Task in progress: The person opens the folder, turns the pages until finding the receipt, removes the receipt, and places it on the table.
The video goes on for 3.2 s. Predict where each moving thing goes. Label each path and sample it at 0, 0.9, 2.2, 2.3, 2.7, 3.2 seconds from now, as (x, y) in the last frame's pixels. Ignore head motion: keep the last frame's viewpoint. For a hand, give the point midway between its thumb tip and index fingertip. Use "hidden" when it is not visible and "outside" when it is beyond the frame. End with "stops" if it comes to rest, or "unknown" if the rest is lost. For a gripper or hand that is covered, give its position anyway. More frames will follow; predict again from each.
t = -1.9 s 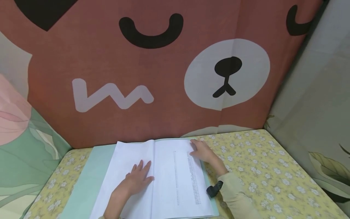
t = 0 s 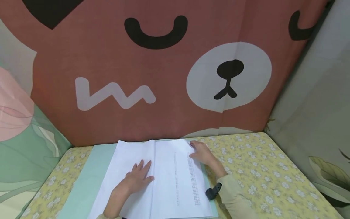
right hand: (191, 149) (189, 141) (181, 130) (179, 129) (175, 130) (176, 129)

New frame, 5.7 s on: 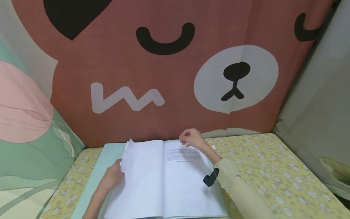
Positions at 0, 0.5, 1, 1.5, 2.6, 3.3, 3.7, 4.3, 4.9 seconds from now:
right hand: (182, 138) (201, 146) (200, 149) (200, 150) (197, 143) (202, 140) stops

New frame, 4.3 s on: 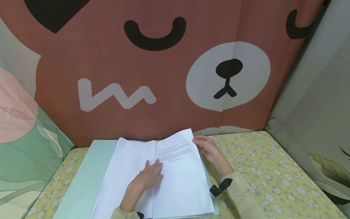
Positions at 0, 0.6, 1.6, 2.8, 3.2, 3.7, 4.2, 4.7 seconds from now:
white page with paragraph at top: (181, 173) (181, 174) (178, 171) (161, 170) (150, 173) (136, 176) (133, 179) (131, 176)
right hand: (194, 139) (193, 137) (186, 131) (165, 126) (159, 129) (168, 131) (189, 138) (192, 139)

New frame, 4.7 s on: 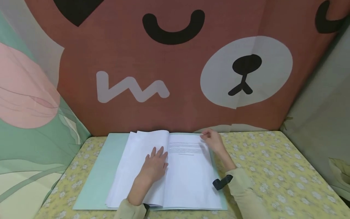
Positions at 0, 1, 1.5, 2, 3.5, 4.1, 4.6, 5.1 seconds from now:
left hand: (168, 159) (166, 176) (168, 173) (168, 173) unknown
right hand: (203, 135) (205, 137) (205, 139) (205, 140) (201, 142) (204, 134) stops

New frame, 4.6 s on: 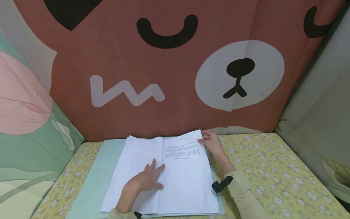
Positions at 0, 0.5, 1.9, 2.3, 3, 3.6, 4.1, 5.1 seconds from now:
white page with paragraph at top: (187, 171) (187, 171) (187, 170) (187, 170) (177, 169) (165, 168) (149, 168) (137, 169)
right hand: (201, 136) (200, 139) (200, 137) (198, 136) (187, 128) (170, 126) (158, 124) (176, 135)

